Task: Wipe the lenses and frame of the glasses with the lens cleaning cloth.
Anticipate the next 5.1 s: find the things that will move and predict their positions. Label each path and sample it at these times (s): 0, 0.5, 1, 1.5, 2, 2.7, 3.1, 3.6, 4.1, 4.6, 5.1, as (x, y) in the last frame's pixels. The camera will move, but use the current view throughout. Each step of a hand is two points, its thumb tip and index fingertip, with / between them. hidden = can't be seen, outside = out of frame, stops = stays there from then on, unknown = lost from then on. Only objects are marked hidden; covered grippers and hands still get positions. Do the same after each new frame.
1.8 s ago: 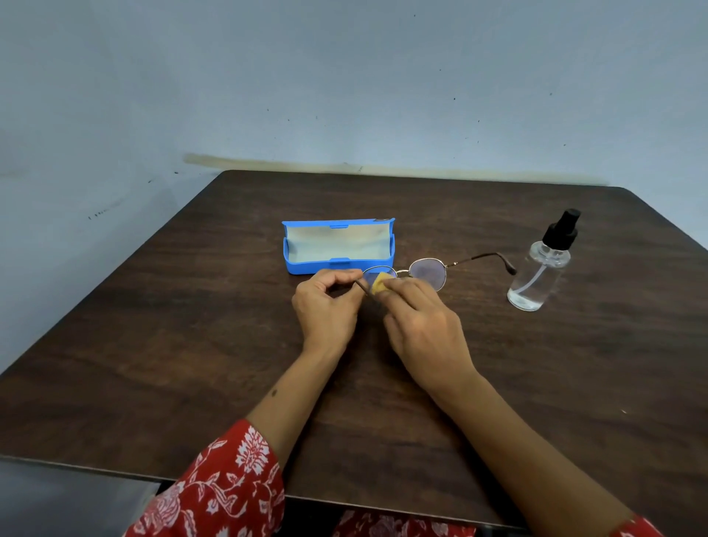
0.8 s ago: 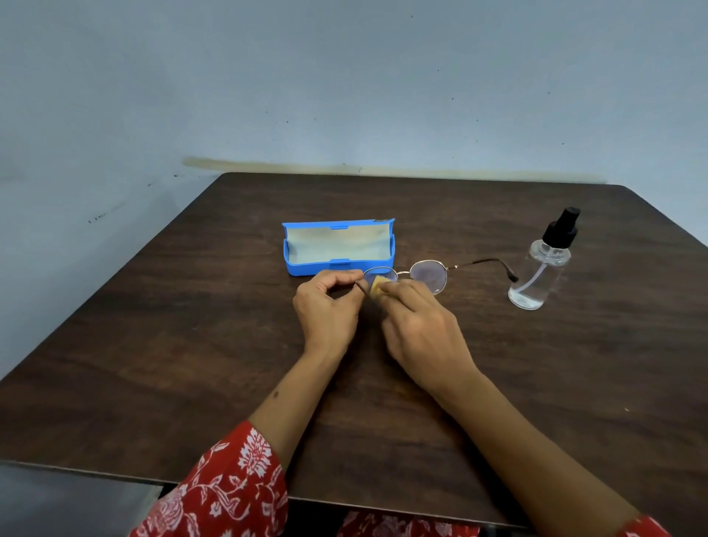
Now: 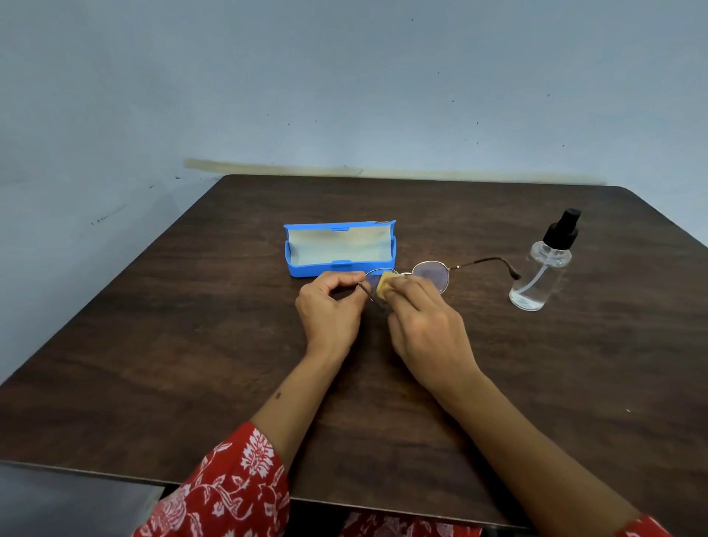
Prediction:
wire-rimmed glasses: (406, 273) (408, 278) (409, 275) (417, 275) (412, 280) (414, 277) (412, 276) (410, 278) (414, 275) (405, 279) (391, 265)
yellow lens cleaning cloth: (384, 283) (380, 286) (380, 280) (391, 266) (380, 278) (387, 273) (383, 276) (378, 285) (387, 278) (373, 307) (441, 274)
left hand: (371, 283)/(366, 275) (371, 284)/(368, 273) (372, 283)/(369, 274) (373, 286)/(369, 275) (375, 285)/(371, 275) (373, 285)/(369, 275) (375, 282)/(369, 274) (373, 284)/(369, 274) (375, 283)/(369, 274) (364, 283)/(361, 273) (352, 278)/(349, 269)
right hand: (398, 304)/(385, 289) (394, 307)/(382, 290) (396, 299)/(385, 283) (404, 292)/(397, 274) (394, 297)/(384, 285) (400, 295)/(392, 280) (394, 297)/(388, 285) (390, 307)/(380, 295) (396, 300)/(390, 282) (387, 319)/(371, 312) (438, 287)/(435, 266)

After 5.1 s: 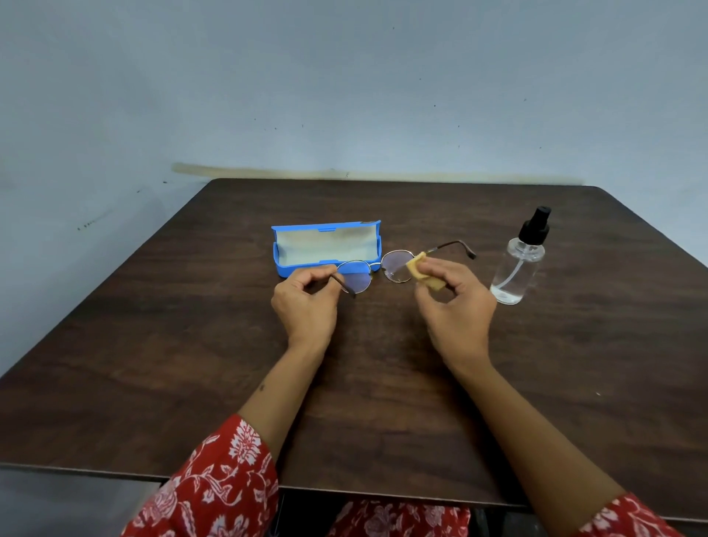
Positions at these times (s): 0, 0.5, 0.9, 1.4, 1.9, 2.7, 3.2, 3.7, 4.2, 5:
yellow lens cleaning cloth: (424, 271) (411, 270) (408, 272) (414, 272) (409, 274) (406, 269) (407, 266) (404, 271) (413, 275) (403, 274)
right hand: (421, 283)/(417, 263) (425, 303)/(409, 278) (420, 305)/(405, 283) (425, 309)/(411, 286) (422, 312)/(407, 287) (418, 296)/(405, 274) (416, 287)/(406, 268) (413, 292)/(404, 273) (422, 297)/(413, 278) (413, 299)/(403, 282)

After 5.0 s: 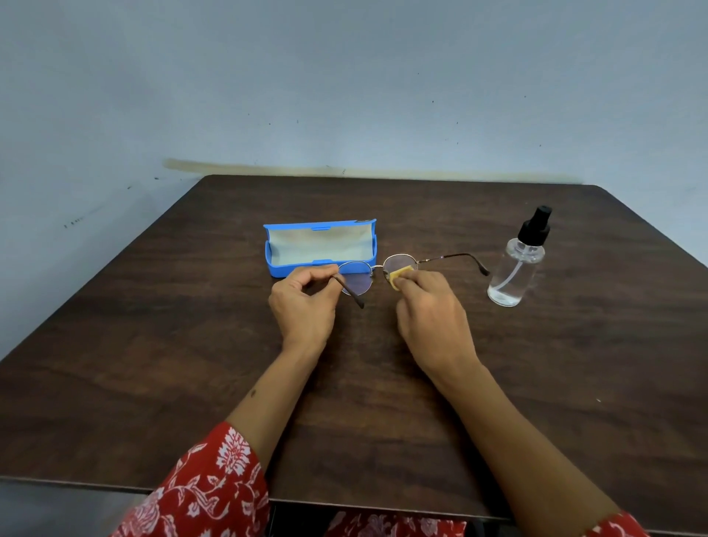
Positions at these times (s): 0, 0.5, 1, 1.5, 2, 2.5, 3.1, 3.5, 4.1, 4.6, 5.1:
wire-rimmed glasses: (378, 267) (381, 275) (397, 289) (407, 265) (400, 261) (403, 254) (402, 248) stops
yellow lens cleaning cloth: (398, 276) (444, 272) (433, 277) (446, 276) (420, 263) (372, 257) (379, 238) (375, 240) (376, 250) (375, 240) (364, 254)
left hand: (341, 276)/(339, 264) (340, 281)/(341, 275) (350, 286)/(353, 280) (361, 253)/(368, 258) (356, 253)/(362, 260) (356, 254)/(363, 259) (354, 251)/(361, 259) (353, 252)/(360, 262) (351, 249)/(357, 255) stops
right hand: (408, 301)/(398, 283) (444, 279)/(436, 260) (442, 265)/(438, 260) (459, 264)/(445, 268) (416, 268)/(417, 255) (380, 267)/(372, 260) (387, 257)/(382, 241) (382, 259)/(377, 244) (386, 265)/(378, 253) (385, 254)/(377, 244) (377, 269)/(364, 257)

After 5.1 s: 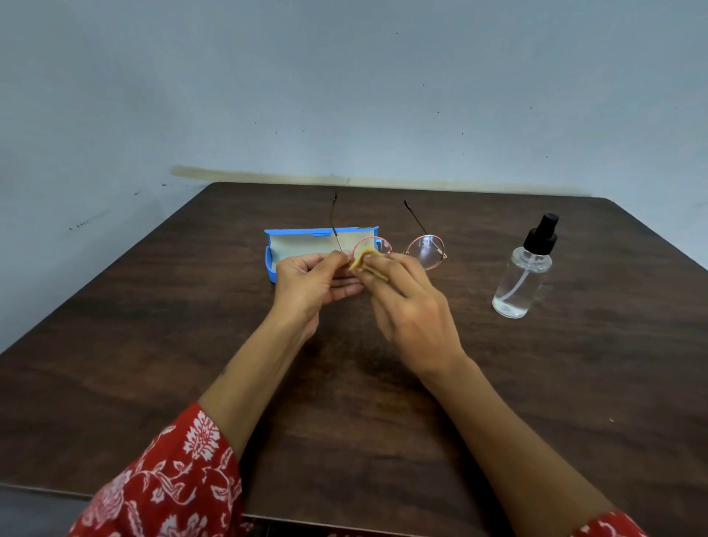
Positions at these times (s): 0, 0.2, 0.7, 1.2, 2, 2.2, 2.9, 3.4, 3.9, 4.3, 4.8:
yellow lens cleaning cloth: (364, 259) (381, 242) (364, 255) (383, 245) (376, 237) (368, 263) (367, 264) (384, 238) (360, 253) (361, 260) (381, 242)
right hand: (378, 275)/(365, 263) (389, 266)/(383, 246) (380, 278)/(368, 258) (395, 265)/(385, 249) (393, 261)/(381, 243) (387, 275)/(373, 260) (383, 278)/(371, 263) (397, 262)/(391, 243) (380, 270)/(367, 255) (379, 276)/(367, 260) (395, 265)/(388, 246)

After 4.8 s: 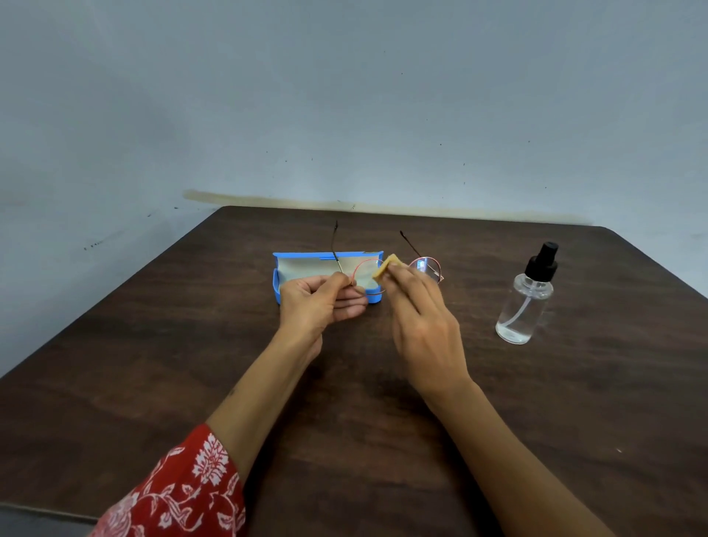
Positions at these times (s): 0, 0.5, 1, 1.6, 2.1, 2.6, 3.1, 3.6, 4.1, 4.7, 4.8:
wire-rimmed glasses: (399, 275) (401, 278) (389, 270) (382, 271) (386, 276) stops
yellow lens cleaning cloth: (386, 267) (369, 270) (389, 273) (409, 268) (424, 264) (405, 265) (393, 267) (407, 265) (431, 266) (401, 271) (408, 270)
left hand: (351, 280)/(359, 284) (353, 279)/(359, 283) (344, 272)/(350, 277) (336, 272)/(343, 274) (340, 275)/(347, 279) stops
right hand: (400, 289)/(393, 271) (386, 290)/(378, 270) (406, 284)/(395, 274) (422, 298)/(415, 266) (427, 297)/(430, 261) (414, 295)/(410, 263) (404, 299)/(398, 266) (414, 298)/(413, 263) (429, 298)/(437, 264) (412, 302)/(405, 268) (417, 301)/(414, 267)

